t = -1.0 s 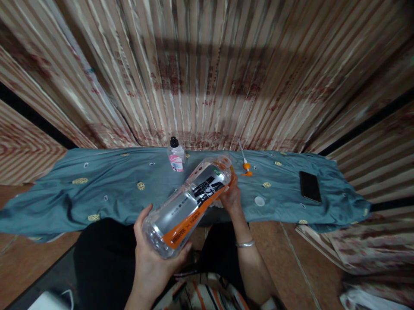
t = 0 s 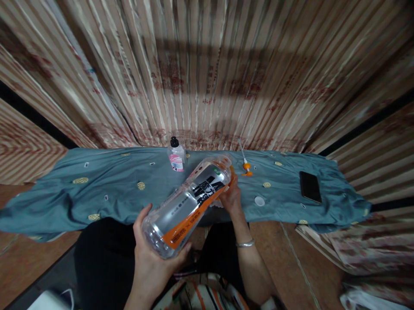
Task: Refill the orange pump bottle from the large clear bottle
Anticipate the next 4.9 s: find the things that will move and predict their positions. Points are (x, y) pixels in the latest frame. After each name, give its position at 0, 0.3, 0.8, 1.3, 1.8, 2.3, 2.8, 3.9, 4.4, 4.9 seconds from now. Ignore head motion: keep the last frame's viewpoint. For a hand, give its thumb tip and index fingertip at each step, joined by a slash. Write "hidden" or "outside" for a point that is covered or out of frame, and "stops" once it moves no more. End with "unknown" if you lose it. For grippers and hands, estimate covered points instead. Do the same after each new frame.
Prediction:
left hand: (186, 234)/(151, 205) (186, 233)/(151, 204) (186, 234)/(150, 203) (186, 234)/(143, 202) (185, 234)/(145, 202) (185, 234)/(149, 204) stops

